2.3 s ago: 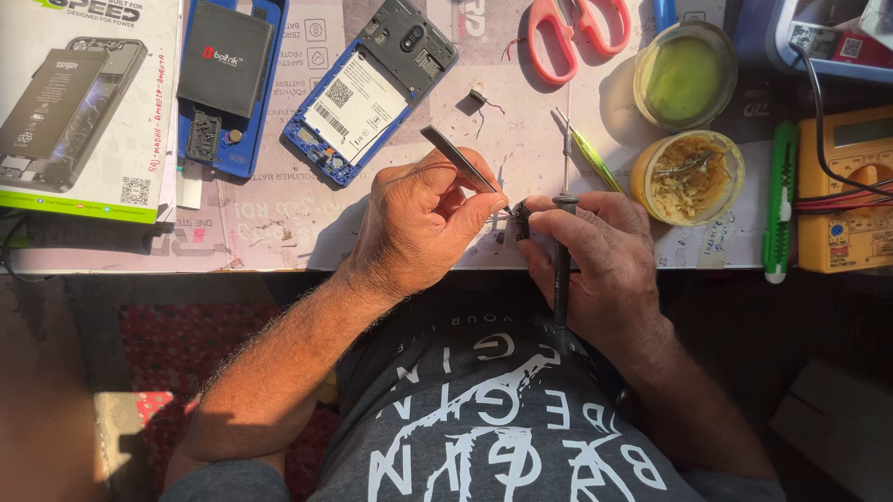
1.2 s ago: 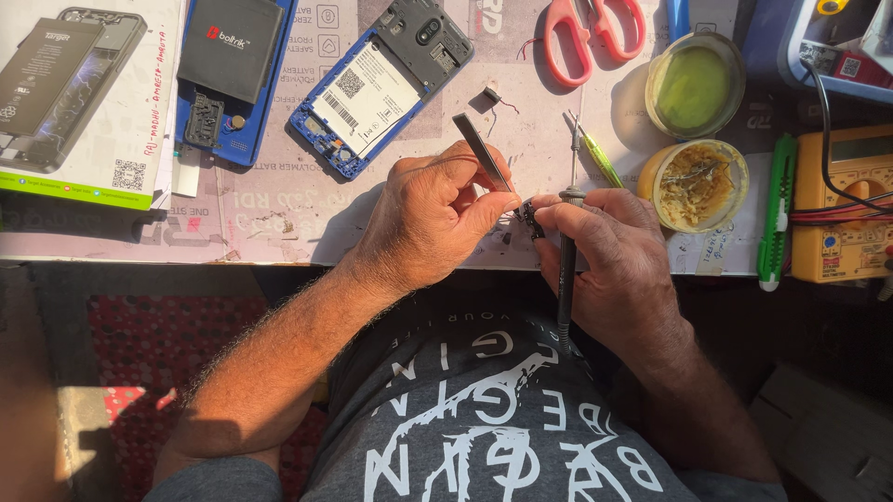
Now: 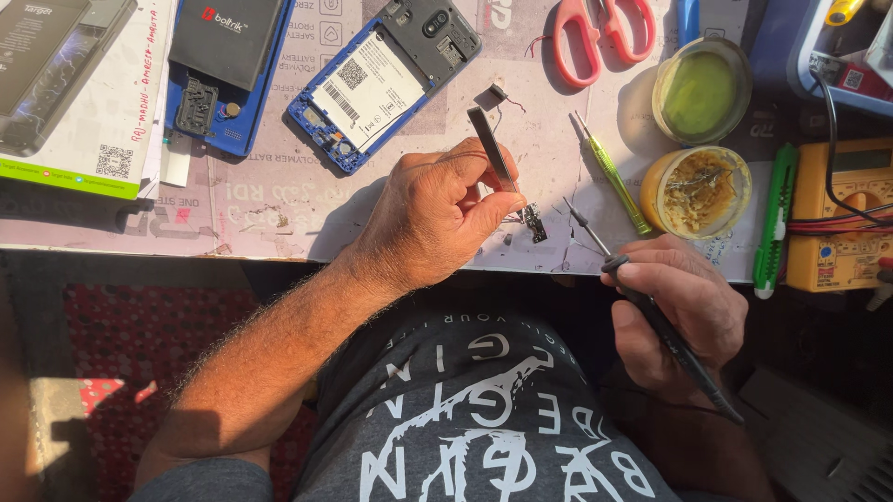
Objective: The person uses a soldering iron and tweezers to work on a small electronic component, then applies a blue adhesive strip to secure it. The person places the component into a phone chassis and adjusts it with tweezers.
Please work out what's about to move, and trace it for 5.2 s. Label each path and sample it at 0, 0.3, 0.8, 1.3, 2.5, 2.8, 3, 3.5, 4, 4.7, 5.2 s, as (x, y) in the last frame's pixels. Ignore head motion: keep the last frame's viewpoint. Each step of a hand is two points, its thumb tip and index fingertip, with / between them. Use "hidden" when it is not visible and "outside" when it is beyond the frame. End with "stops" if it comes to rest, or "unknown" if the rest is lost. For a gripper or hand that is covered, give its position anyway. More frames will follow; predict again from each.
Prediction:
right hand: (621, 300)/(637, 267) (588, 285)/(598, 271) (596, 282)/(603, 265) (586, 277)/(598, 264) (591, 274)/(595, 263) (591, 274)/(600, 262) (591, 273)/(598, 261) (591, 272)/(595, 261) (591, 272)/(595, 261) (591, 270)/(598, 259) (596, 269)/(603, 257)

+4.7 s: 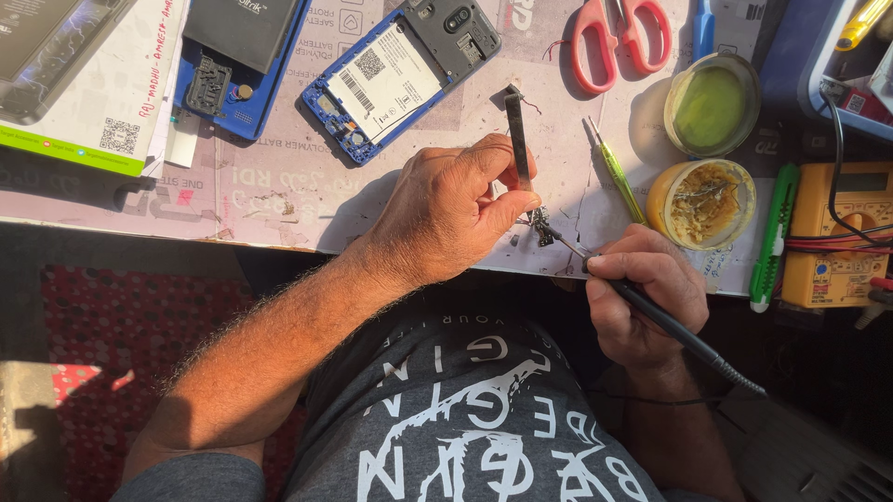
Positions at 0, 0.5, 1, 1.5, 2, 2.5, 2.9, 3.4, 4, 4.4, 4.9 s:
metal tweezers: (520, 153) (521, 153) (522, 154) (522, 153) (520, 154) (527, 154) (504, 140) (488, 125) (471, 117) (509, 121) (530, 133)
black soldering iron: (638, 300) (644, 298) (645, 298) (659, 297) (659, 300) (667, 307) outside outside outside outside hidden
left hand: (537, 202)/(520, 176) (538, 203)/(522, 177) (537, 203)/(524, 177) (534, 203)/(522, 177) (534, 206)/(520, 180) (539, 204)/(520, 189) (533, 188)/(531, 157) (516, 170)/(511, 141) (494, 161)/(494, 133) (531, 166)/(531, 141) (552, 187)/(539, 157)
right hand: (595, 270)/(603, 260) (600, 270)/(607, 258) (603, 271)/(608, 258) (623, 277)/(630, 260) (629, 286)/(634, 262) (630, 287)/(643, 265) outside outside outside outside (878, 381)/outside

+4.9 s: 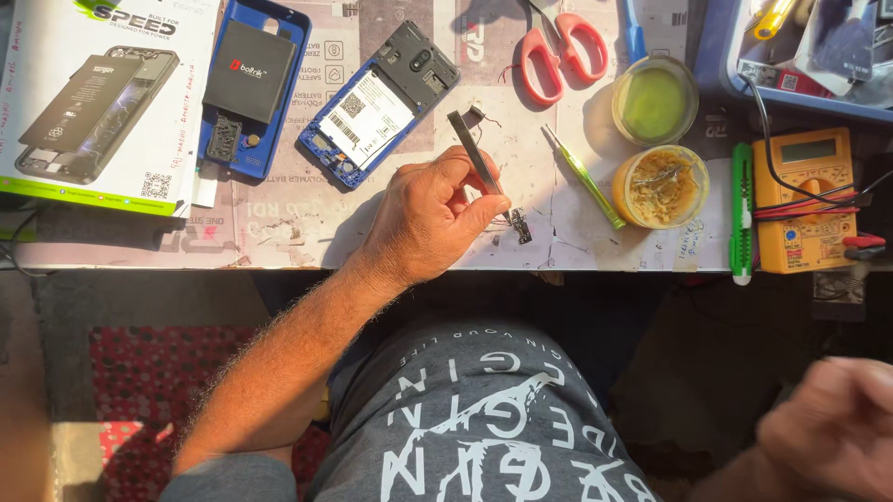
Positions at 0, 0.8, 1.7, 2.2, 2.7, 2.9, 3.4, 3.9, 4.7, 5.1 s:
metal tweezers: (479, 163) (593, 171) (580, 110) stops
small circuit board with wired component: (519, 224) hidden (520, 220) (523, 226) (528, 223) (533, 225) (513, 257) (499, 251) (502, 241) (498, 226)
left hand: (501, 205)/(487, 181) (533, 189)/(541, 162) (480, 225)/(482, 212) (483, 228)/(488, 196) (458, 224)/(482, 183) (466, 230)/(489, 194) (488, 264)/(494, 269) (481, 264)/(482, 270) (488, 283)/(491, 246) (486, 254)/(486, 231)
right hand: (824, 354)/(860, 361) (533, 252)/(553, 235) (515, 240)/(519, 204) (517, 244)/(523, 218) (527, 246)/(532, 218) (529, 250)/(536, 221) (526, 272)/(528, 240) (512, 273)/(515, 242) (513, 263)/(527, 233) (512, 248)/(524, 226)

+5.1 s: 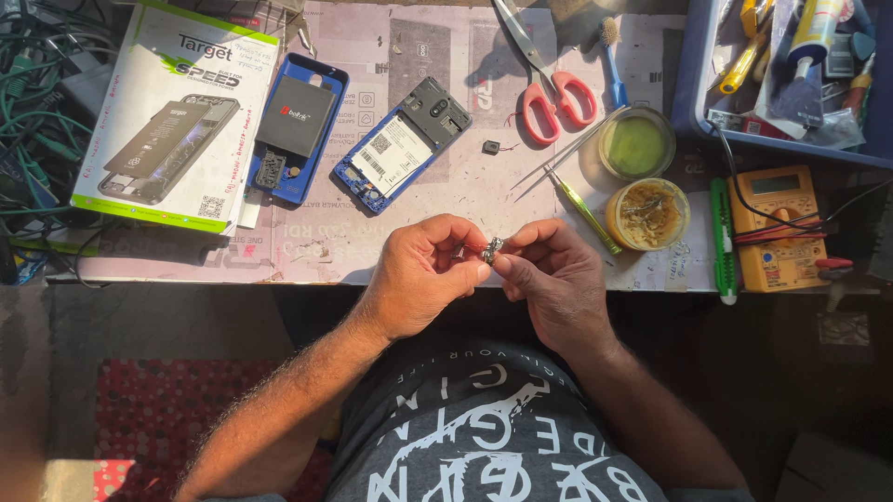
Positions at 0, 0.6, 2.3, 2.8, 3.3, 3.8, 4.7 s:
small circuit board with wired component: (491, 251) (487, 249) (464, 232) (472, 236) (470, 246) stops
blue toothbrush: (615, 78) (615, 78) (642, 61) (551, 249) stops
left hand: (483, 270)/(482, 251) (480, 265)/(481, 247) (459, 255)/(455, 233) (465, 254)/(468, 237) (469, 259)/(475, 240) stops
right hand: (504, 263)/(514, 245) (653, 272)/(674, 259) outside (519, 253)/(523, 236) (514, 257)/(520, 242) (521, 251)/(527, 239) (521, 249)/(527, 237)

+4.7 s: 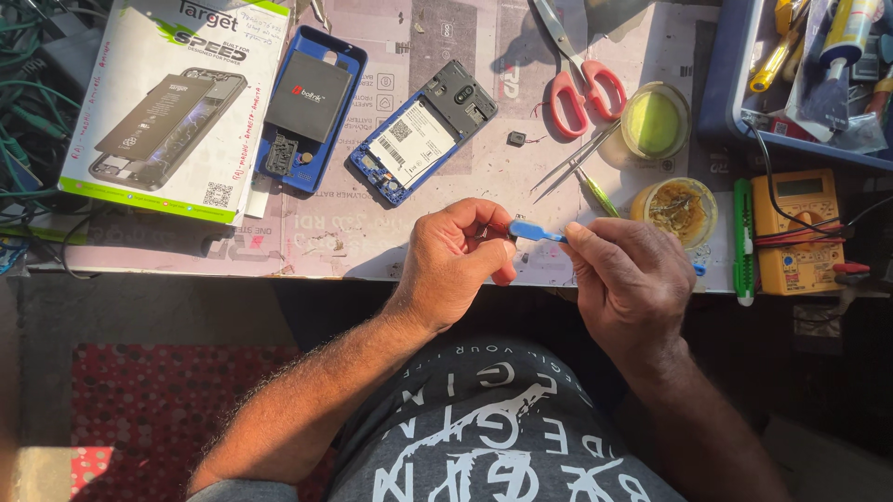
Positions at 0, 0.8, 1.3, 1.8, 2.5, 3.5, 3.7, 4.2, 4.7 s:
small circuit board with wired component: (512, 237) (511, 240) (499, 236) (501, 236) (501, 240) (496, 242) (499, 243) (498, 240) (470, 247)
blue toothbrush: (600, 248) (687, 96) stops
left hand: (509, 248)/(513, 234) (503, 262)/(503, 243) (491, 255)/(492, 237) (492, 258)/(495, 228) (477, 252)/(481, 223) (472, 251)/(473, 218) (472, 254)/(473, 209) (465, 251)/(470, 216) (469, 260)/(469, 232)
right hand: (567, 246)/(577, 234) (675, 119)/(686, 96) (557, 179)/(570, 161) (511, 248)/(507, 245) (511, 243)/(510, 243) (506, 249)/(505, 245) (507, 248)/(509, 245) (507, 245)/(509, 242) (488, 272)/(492, 224)

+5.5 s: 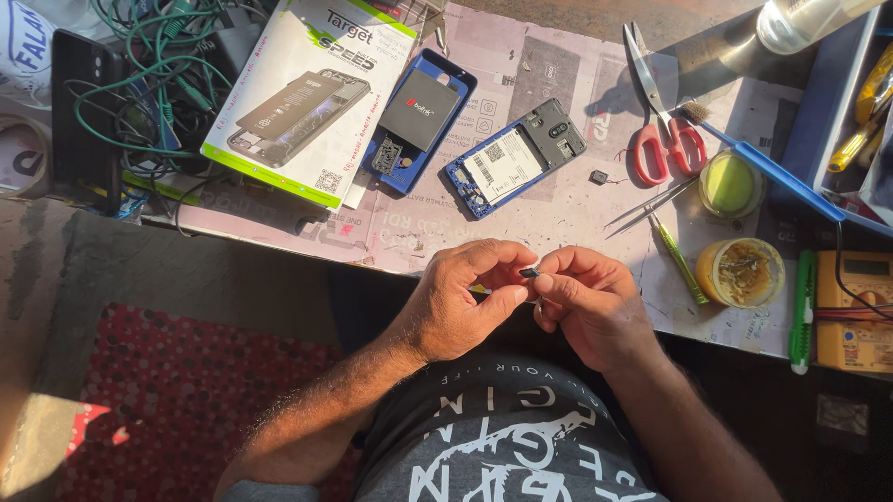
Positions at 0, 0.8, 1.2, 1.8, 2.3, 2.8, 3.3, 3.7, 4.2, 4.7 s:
small blue adhesive strip: (529, 273) (527, 277) (523, 274) (524, 267) (528, 280) (529, 280) (537, 278) (540, 280) (542, 285) (546, 279)
left hand: (521, 291)/(527, 258) (526, 297)/(531, 263) (520, 287)/(528, 265) (519, 276)/(526, 252) (523, 286)/(527, 264) (527, 289)/(532, 268) (527, 288)/(541, 266) stops
right hand: (547, 280)/(540, 278) (546, 275)/(538, 288) (542, 278)/(532, 285) (526, 287)/(536, 272) (532, 294)/(542, 279) (536, 294)/(545, 280) (546, 289)/(556, 282) (545, 289)/(554, 284) (550, 289)/(559, 286) (560, 284)/(565, 286)

